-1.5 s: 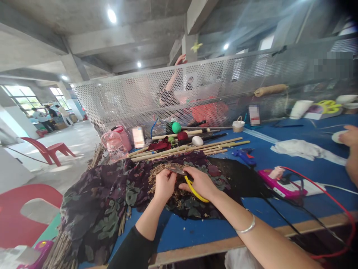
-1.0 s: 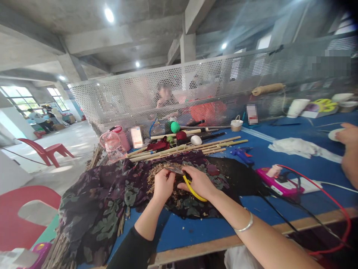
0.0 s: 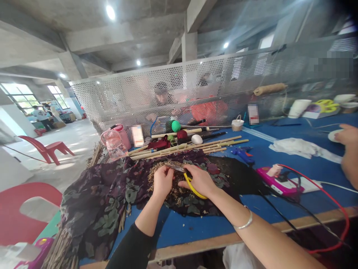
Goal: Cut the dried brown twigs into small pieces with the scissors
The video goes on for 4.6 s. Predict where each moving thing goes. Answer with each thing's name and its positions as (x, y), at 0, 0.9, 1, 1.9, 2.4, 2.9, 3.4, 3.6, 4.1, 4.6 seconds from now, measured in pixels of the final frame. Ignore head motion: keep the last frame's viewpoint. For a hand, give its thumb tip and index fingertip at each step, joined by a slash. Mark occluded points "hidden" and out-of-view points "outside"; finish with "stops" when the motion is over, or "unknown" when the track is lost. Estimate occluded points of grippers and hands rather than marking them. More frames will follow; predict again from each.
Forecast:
scissors with yellow and red handles: (186, 174) (189, 170) (191, 168) (187, 174) (186, 174) (195, 163) (203, 158) (200, 158) (191, 167) (187, 173)
left hand: (173, 168)/(176, 170) (168, 167)/(169, 169) (166, 166)/(167, 168) (173, 170)/(177, 174) (173, 170)/(173, 178) (176, 181)/(171, 178) (195, 189)/(193, 187) (194, 188)/(190, 187) (171, 162)/(168, 166) (177, 167)/(174, 170)
right hand: (180, 181)/(182, 169) (183, 176)/(185, 166) (185, 173)/(188, 164) (181, 182)/(182, 169) (182, 181)/(183, 174) (189, 167)/(193, 159) (196, 160)/(200, 154) (194, 162)/(198, 155) (186, 174)/(188, 163) (181, 182)/(183, 167)

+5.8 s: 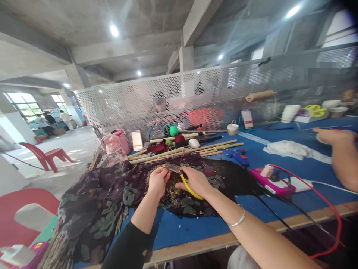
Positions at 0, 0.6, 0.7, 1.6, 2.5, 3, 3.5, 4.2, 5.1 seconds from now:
scissors with yellow and red handles: (182, 175) (183, 176) (183, 175) (183, 175) (182, 174) (182, 174) (182, 177) (183, 175) (186, 167)
left hand: (170, 166)/(168, 168) (173, 169)/(170, 171) (173, 169)/(170, 172) (172, 170)/(173, 169) (168, 168)/(161, 162) (171, 168)/(158, 160) (169, 171)/(159, 160) (163, 169)/(158, 161) (154, 163)/(146, 156)
right hand: (178, 183)/(180, 170) (177, 182)/(182, 175) (177, 181)/(182, 177) (177, 182)/(180, 172) (177, 184)/(180, 170) (177, 182)/(180, 172) (178, 181)/(183, 178) (178, 184)/(180, 171) (189, 171)/(185, 161)

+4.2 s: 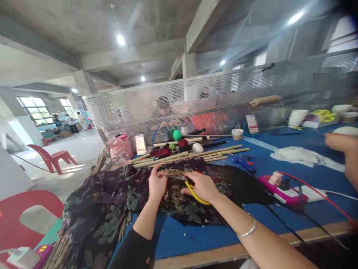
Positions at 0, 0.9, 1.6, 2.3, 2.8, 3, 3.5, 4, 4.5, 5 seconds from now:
scissors with yellow and red handles: (187, 181) (190, 172) (189, 172) (201, 167) (200, 167) (200, 166) (207, 162) (203, 164) (198, 167) (191, 173)
left hand: (167, 174)/(161, 165) (158, 168)/(150, 160) (170, 174)/(172, 166) (192, 182)/(194, 177) (187, 179)/(189, 179) (183, 173)/(184, 167) (190, 185)/(193, 187) (191, 182)/(194, 186) (177, 172)/(179, 171) (166, 171)/(168, 170)
right hand: (182, 189)/(184, 176) (193, 177)/(189, 165) (196, 175)/(189, 164) (201, 169)/(201, 161) (201, 171)/(200, 162) (202, 171)/(200, 163) (207, 167)/(206, 159) (205, 169)/(202, 160) (200, 172)/(197, 163) (193, 177)/(189, 169)

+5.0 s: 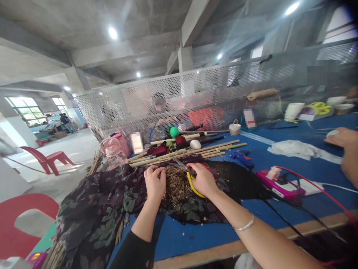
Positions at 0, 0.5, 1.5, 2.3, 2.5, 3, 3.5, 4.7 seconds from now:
scissors with yellow and red handles: (189, 171) (188, 170) (184, 176) stops
left hand: (163, 170)/(165, 169) (159, 167)/(159, 165) (174, 173)/(166, 171) (172, 174)/(165, 175) (172, 174)/(165, 176) (173, 175)/(165, 176) (171, 176)/(166, 173) (173, 174)/(175, 176)
right hand: (191, 175)/(187, 166) (186, 174)/(186, 166) (184, 180)/(180, 171) (186, 182)/(179, 174) stops

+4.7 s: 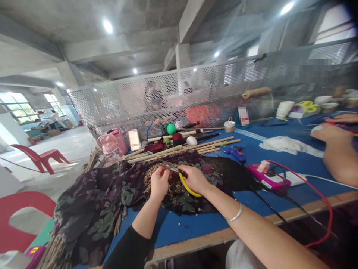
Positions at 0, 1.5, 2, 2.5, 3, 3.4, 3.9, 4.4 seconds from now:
scissors with yellow and red handles: (181, 173) (185, 167) stops
left hand: (170, 168)/(172, 170) (162, 190)/(162, 190) (157, 192)/(161, 190) (160, 193)/(163, 192) (156, 176)/(157, 182) (150, 176)/(151, 179) (180, 204)/(177, 204) (195, 238)/(205, 229)
right hand: (183, 177)/(175, 170) (186, 170)/(184, 163) stops

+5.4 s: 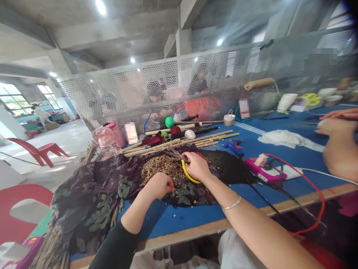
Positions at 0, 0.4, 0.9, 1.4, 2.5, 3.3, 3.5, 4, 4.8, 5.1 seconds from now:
scissors with yellow and red handles: (184, 159) (180, 163) (178, 165) (178, 166) (181, 161) (181, 162) (181, 161) (181, 161) (180, 161) (178, 160)
left hand: (173, 188)/(173, 190) (163, 156)/(161, 159) (166, 159)/(164, 163) (167, 161)/(165, 162) (149, 164)/(146, 160) (159, 161)/(159, 159) (163, 164)/(166, 167) (161, 165)/(163, 164) (162, 161)/(160, 157) (169, 165)/(166, 158)
right hand: (185, 163)/(183, 156) (176, 170)/(177, 159) (173, 173)/(175, 161) (173, 172)/(175, 165) (176, 165)/(179, 160) (176, 165)/(179, 161) (176, 165)/(179, 160) (176, 165)/(179, 160) (176, 166)/(178, 160) (174, 164)/(176, 157)

